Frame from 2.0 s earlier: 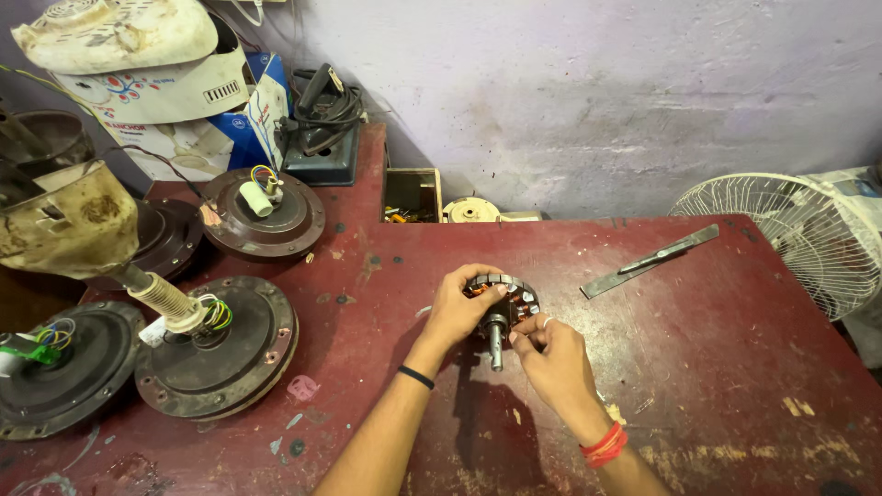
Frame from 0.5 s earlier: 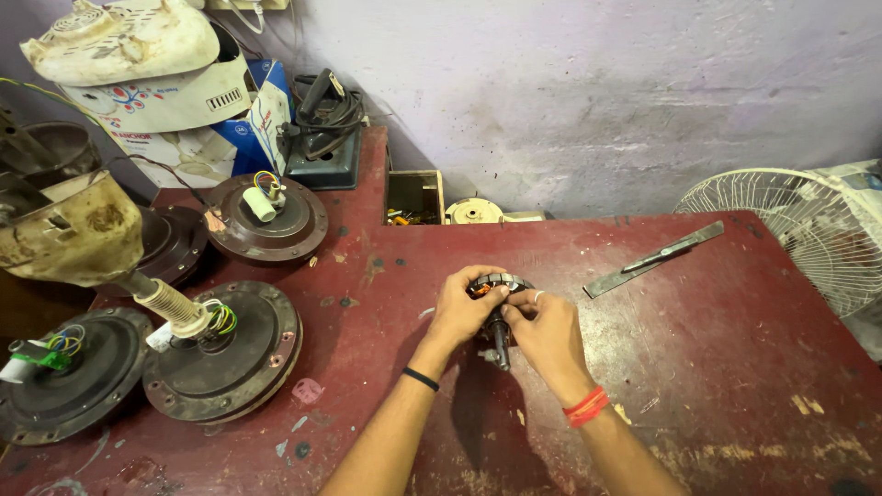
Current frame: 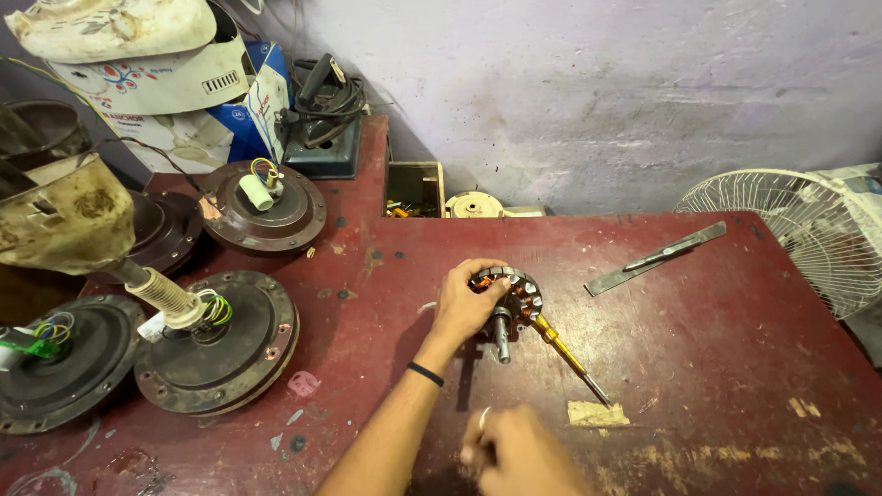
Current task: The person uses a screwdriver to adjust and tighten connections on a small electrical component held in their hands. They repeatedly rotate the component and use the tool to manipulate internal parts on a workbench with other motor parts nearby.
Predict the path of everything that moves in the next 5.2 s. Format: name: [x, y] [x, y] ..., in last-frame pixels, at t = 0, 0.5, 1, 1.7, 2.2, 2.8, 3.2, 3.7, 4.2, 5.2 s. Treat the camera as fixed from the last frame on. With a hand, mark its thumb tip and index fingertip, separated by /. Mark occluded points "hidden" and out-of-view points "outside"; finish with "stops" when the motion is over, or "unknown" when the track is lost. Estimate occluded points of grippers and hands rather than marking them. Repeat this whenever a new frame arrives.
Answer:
left hand: [506, 282]/[501, 269] [506, 280]/[501, 267] [509, 282]/[504, 269] [509, 285]/[505, 271] [506, 287]/[503, 272] [489, 286]/[512, 281] [491, 294]/[521, 285] [500, 290]/[514, 289] [503, 286]/[519, 272] [504, 285]/[508, 277]
right hand: [484, 451]/[475, 449] [540, 484]/[533, 487] [606, 287]/[593, 293] [523, 349]/[516, 350] outside [501, 315]/[504, 309] [507, 310]/[511, 304] [534, 280]/[530, 280] [529, 263]/[535, 266] [532, 302]/[533, 312]

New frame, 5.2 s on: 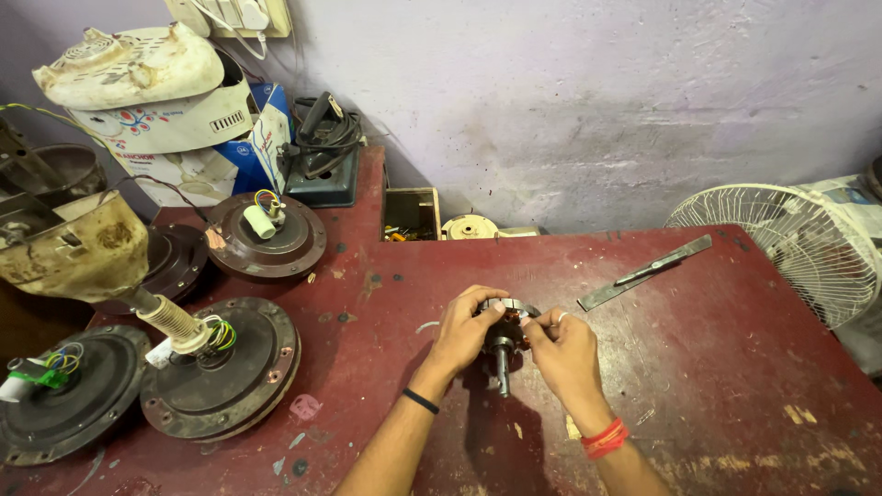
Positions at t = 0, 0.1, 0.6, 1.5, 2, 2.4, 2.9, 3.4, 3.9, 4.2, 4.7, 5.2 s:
thin copper wire: hidden hidden hidden hidden [472, 430] [483, 438] [498, 448] [512, 457] [506, 462] hidden hidden hidden
left hand: [499, 305]/[504, 297] [496, 300]/[500, 295] [485, 294]/[496, 287] [483, 289]/[494, 283] [486, 294]/[498, 288] [500, 307]/[498, 289] [501, 315]/[507, 293] [501, 321]/[507, 297] [498, 317]/[501, 299] [498, 314]/[501, 297] [497, 311]/[500, 291] [491, 304]/[494, 287]
right hand: [527, 321]/[529, 331] [522, 328]/[524, 338] [511, 349]/[516, 360] [470, 492]/[491, 492] [501, 342]/[515, 360] [497, 335]/[502, 335] [516, 305]/[518, 297] [519, 290]/[522, 290] [529, 326]/[533, 323] [522, 342]/[524, 345] [511, 387]/[511, 389] [481, 484]/[490, 489]

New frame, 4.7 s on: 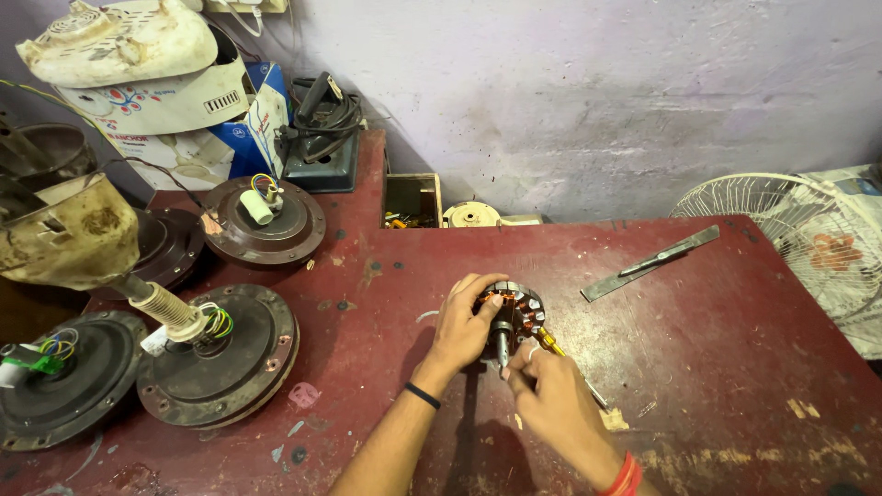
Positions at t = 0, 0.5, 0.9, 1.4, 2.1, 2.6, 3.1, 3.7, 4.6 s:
thin copper wire: hidden hidden hidden [475, 414] [495, 354] [509, 311] [513, 353] [518, 409] [521, 399]
left hand: [499, 299]/[503, 279] [494, 291]/[497, 275] [500, 288]/[498, 277] [503, 293]/[498, 282] [505, 295]/[503, 284] [492, 290]/[503, 281] [484, 312]/[511, 310] [504, 301]/[510, 267] [509, 307]/[514, 290]
right hand: [513, 375]/[513, 377] [482, 472]/[490, 476] [509, 365]/[517, 381] [509, 301]/[509, 305] [481, 490]/[462, 491] [500, 332]/[508, 341] [504, 365]/[498, 362] [520, 299]/[526, 292] [532, 288]/[529, 296]

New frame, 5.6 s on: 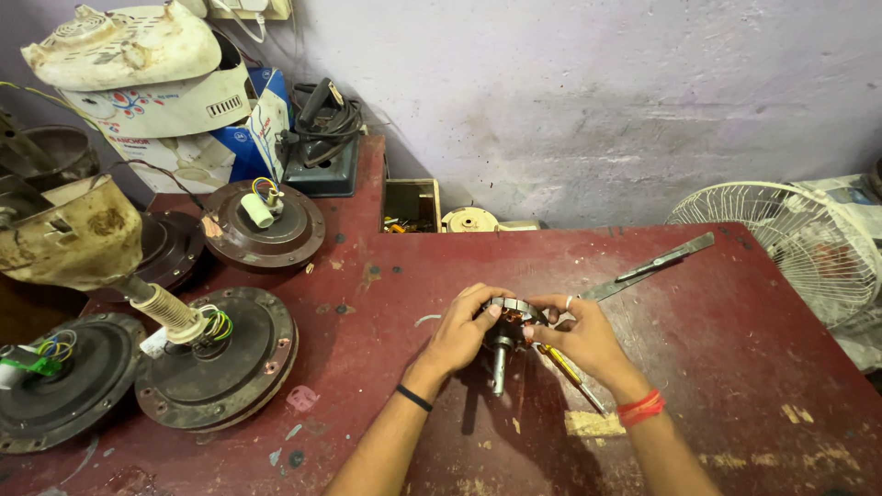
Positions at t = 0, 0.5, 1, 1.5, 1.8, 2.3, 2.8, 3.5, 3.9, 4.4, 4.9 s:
yellow screwdriver: [564, 366] [564, 366] [564, 366] [564, 366] [560, 363] [585, 282] [613, 289] [593, 281] [602, 322] [602, 347] [587, 257]
thin copper wire: [520, 402] [509, 413] hidden hidden hidden hidden [498, 414] stops
right hand: [530, 332]/[527, 305] [515, 334]/[514, 335] [502, 397]/[499, 397] [550, 384]/[552, 373] [571, 383]/[576, 367] [601, 331]/[592, 324] [550, 296]/[550, 294] [540, 294]/[550, 291] [540, 316]/[554, 309] [538, 315]/[543, 314] [532, 287]/[541, 286]

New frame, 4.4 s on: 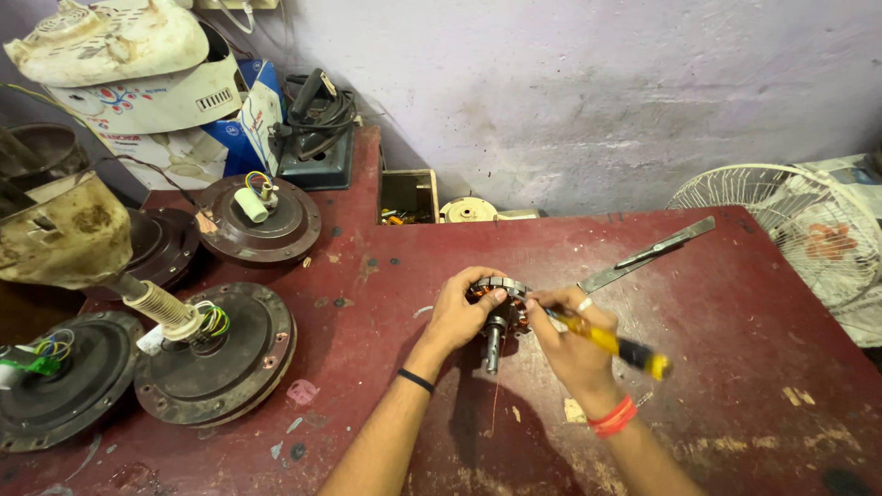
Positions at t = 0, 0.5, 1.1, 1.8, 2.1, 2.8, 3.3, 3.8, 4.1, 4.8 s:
fan motor stator with copper coils and shaft: [499, 307] [500, 307] [496, 305] [487, 346] [483, 349] [481, 354] [487, 356] [485, 354] [489, 353] [495, 357]
yellow screwdriver: [593, 335] [582, 248] [596, 335] [597, 280] [574, 291] [527, 262] [554, 263] [518, 262] [476, 256] [535, 257]
left hand: [503, 293]/[501, 280] [502, 293]/[500, 278] [500, 293]/[500, 280] [479, 357]/[480, 333] [476, 359]/[477, 336] [480, 363]/[470, 338] [480, 368]/[479, 345] [483, 362]/[473, 340] [487, 363]/[471, 329] [489, 370]/[487, 343]
right hand: [533, 303]/[538, 301] [527, 274]/[535, 273] [535, 308]/[541, 309] [539, 307]/[533, 305] [520, 320]/[516, 317] [495, 309]/[498, 307] [516, 299]/[516, 302] [492, 309]/[493, 306] [475, 313]/[478, 309] [511, 301]/[510, 303]

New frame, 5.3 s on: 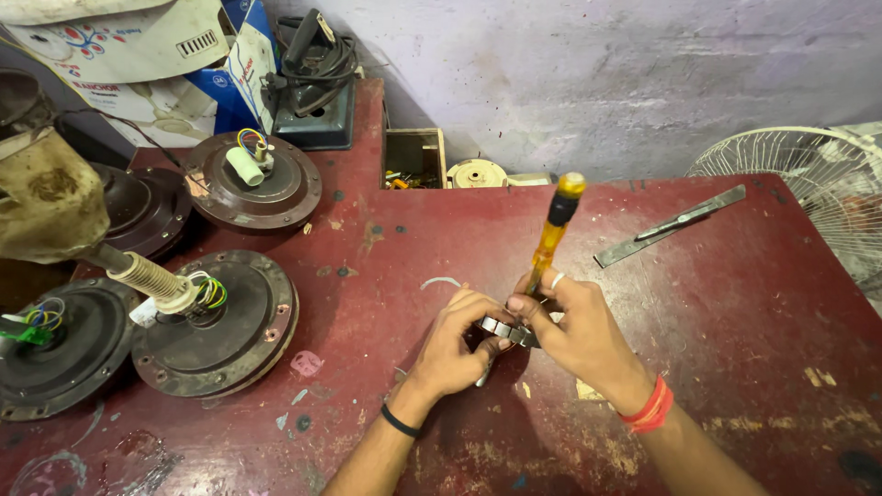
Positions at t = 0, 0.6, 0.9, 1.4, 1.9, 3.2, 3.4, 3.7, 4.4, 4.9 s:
fan motor stator with copper coils and shaft: [506, 332] [512, 333] [512, 329] [512, 325] [517, 316] [495, 308] stops
yellow screwdriver: [549, 245] [568, 239] [654, 283] [560, 302] [547, 296] stops
thin copper wire: hidden hidden hidden hidden hidden [493, 385] [491, 411] [489, 431] hidden hidden
left hand: [503, 343]/[506, 324] [503, 343]/[505, 324] [503, 341]/[504, 321] [507, 341]/[499, 312] [515, 363]/[486, 312] [469, 431]/[479, 419] [461, 490]/[471, 486] outside/[466, 493] [488, 407]/[506, 383] [466, 353]/[460, 306]
right hand: [518, 299]/[520, 297] [530, 289]/[533, 286] [599, 300]/[595, 303] [570, 334]/[576, 321] [566, 347]/[575, 314] [528, 325]/[525, 307] [529, 325]/[526, 307] [524, 342]/[533, 325] [502, 450]/[503, 437] [520, 445]/[518, 437]

